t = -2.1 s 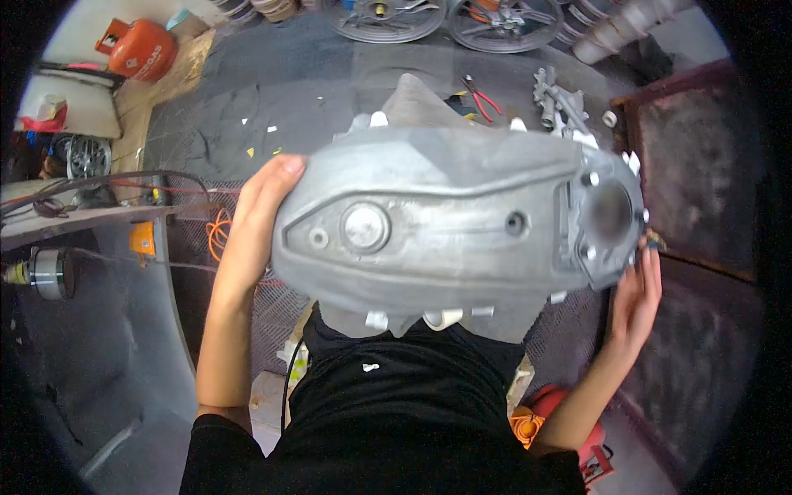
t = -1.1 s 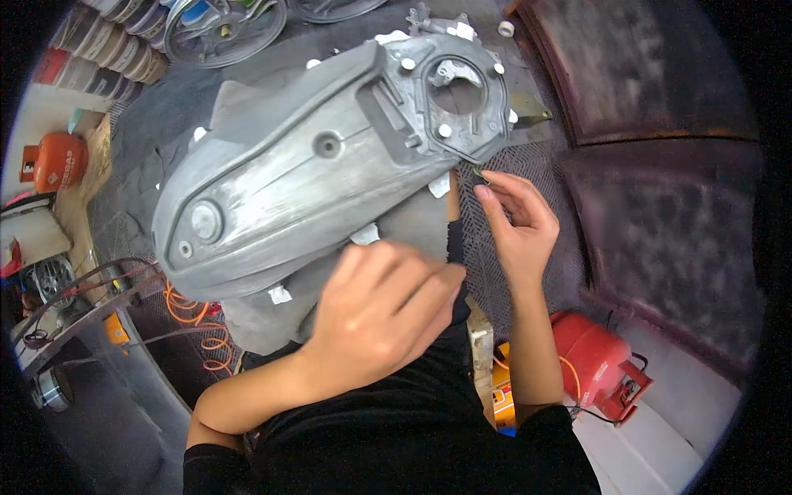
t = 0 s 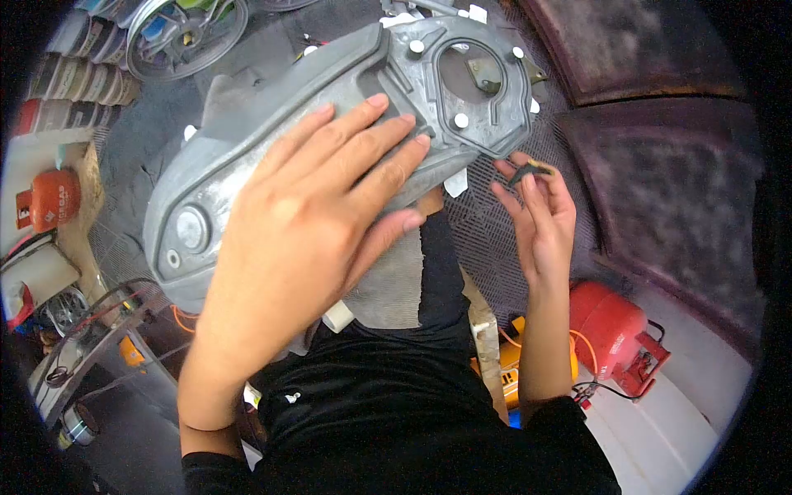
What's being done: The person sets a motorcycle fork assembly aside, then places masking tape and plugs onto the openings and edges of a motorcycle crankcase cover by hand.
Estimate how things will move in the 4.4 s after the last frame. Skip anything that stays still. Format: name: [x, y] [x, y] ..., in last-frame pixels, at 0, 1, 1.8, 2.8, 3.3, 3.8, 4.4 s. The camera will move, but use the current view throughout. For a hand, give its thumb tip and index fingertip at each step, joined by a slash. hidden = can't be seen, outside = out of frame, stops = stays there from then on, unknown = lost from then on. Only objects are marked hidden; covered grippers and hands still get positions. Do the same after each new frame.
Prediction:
grey metal crankcase cover: [328, 148] [334, 148] [339, 149] [316, 141] [297, 168] [316, 166] hidden
small folded dark sandpaper piece: [527, 173] [473, 169] [468, 173] [473, 168] [472, 179] [506, 173] [478, 173]
left hand: [394, 219]/[425, 142] [364, 186]/[397, 142] [384, 190]/[414, 136] [390, 177]/[398, 119] [413, 192]/[425, 133] [409, 193]/[426, 141] unknown
right hand: [522, 180]/[518, 162] [480, 179]/[475, 164] [481, 185]/[477, 168] [458, 184]/[479, 187] [448, 187]/[466, 197] [485, 174]/[505, 171] [460, 185]/[479, 181]

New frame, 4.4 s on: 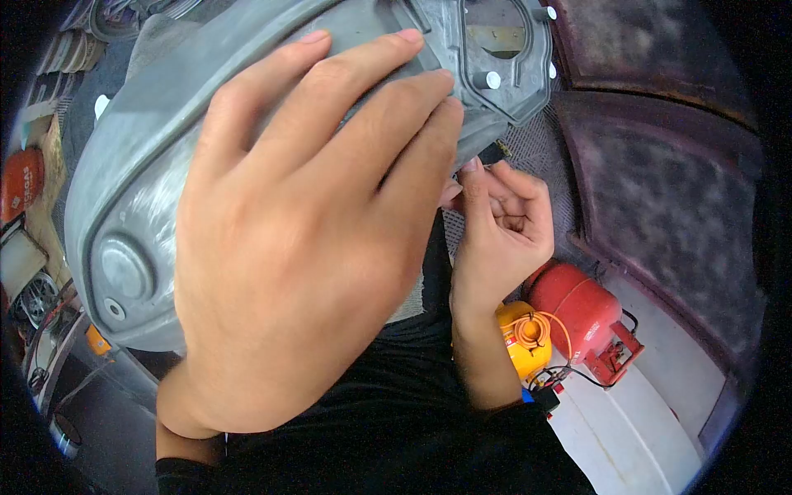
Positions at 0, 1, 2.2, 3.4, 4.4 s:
grey metal crankcase cover: hidden [290, 132] [326, 107] [337, 82] [323, 92]
small folded dark sandpaper piece: [491, 155] [500, 167] [467, 148] [481, 161] [484, 159]
right hand: [467, 167]/[491, 164] [462, 168]/[487, 180] [448, 157]/[478, 165] [471, 171]/[484, 167] [464, 163]/[488, 167]

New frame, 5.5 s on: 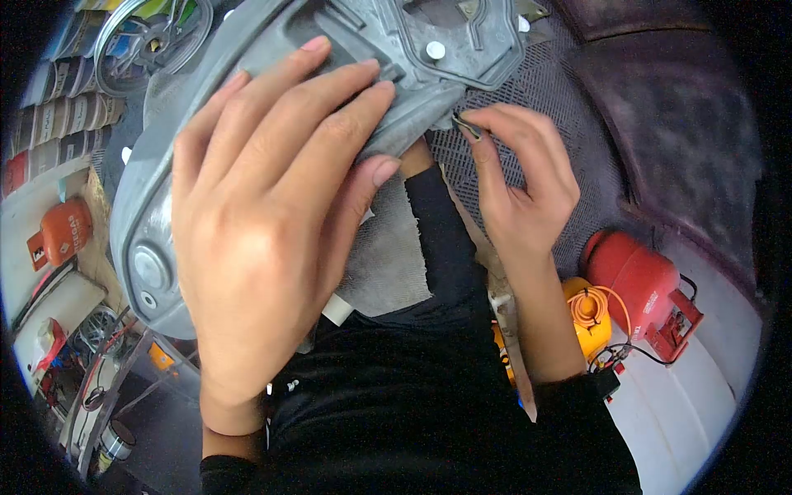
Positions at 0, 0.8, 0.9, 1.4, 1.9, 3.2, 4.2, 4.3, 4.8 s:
grey metal crankcase cover: [291, 118] [293, 116] [292, 118] [286, 119] [278, 124] [272, 157] stops
small folded dark sandpaper piece: [465, 126] [480, 128] [477, 126] [474, 127] [466, 115] [525, 169] [469, 187] [463, 189] [439, 188]
left hand: [359, 155]/[376, 90] [369, 157]/[379, 85] [368, 159]/[378, 86] [363, 167]/[373, 92] [346, 169]/[354, 92] [448, 181]/[467, 168] [440, 178]/[451, 177] [436, 175]/[448, 187] [425, 176]/[428, 218]
right hand: [479, 135]/[479, 117] [491, 135]/[490, 131] [486, 135]/[481, 131] [480, 141]/[474, 130] [471, 127]/[472, 120] [530, 165]/[523, 132] [470, 161]/[479, 148] [467, 161]/[476, 150] [455, 148]/[454, 137]

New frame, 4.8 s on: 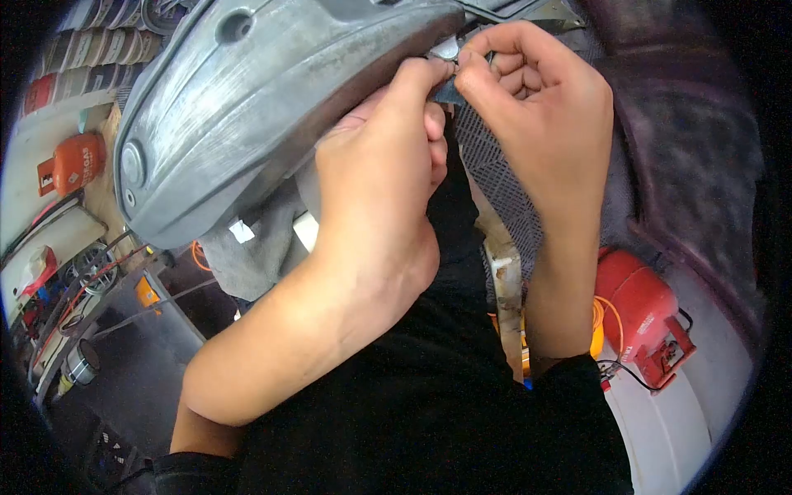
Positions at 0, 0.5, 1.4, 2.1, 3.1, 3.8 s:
small folded dark sandpaper piece: [450, 87] [466, 98] [457, 100] [463, 112] [438, 215] [348, 210]
small pale tape scrap: hidden hidden [458, 68] [504, 287] hidden hidden
left hand: [438, 65]/[437, 100] [440, 81]/[443, 117] [439, 76]/[446, 107] [513, 290]/[514, 283] unknown
right hand: [469, 61]/[469, 53] [484, 73]/[482, 63] [478, 89]/[479, 74] [474, 89]/[482, 89] [443, 200]/[432, 165] [354, 224]/[368, 163]

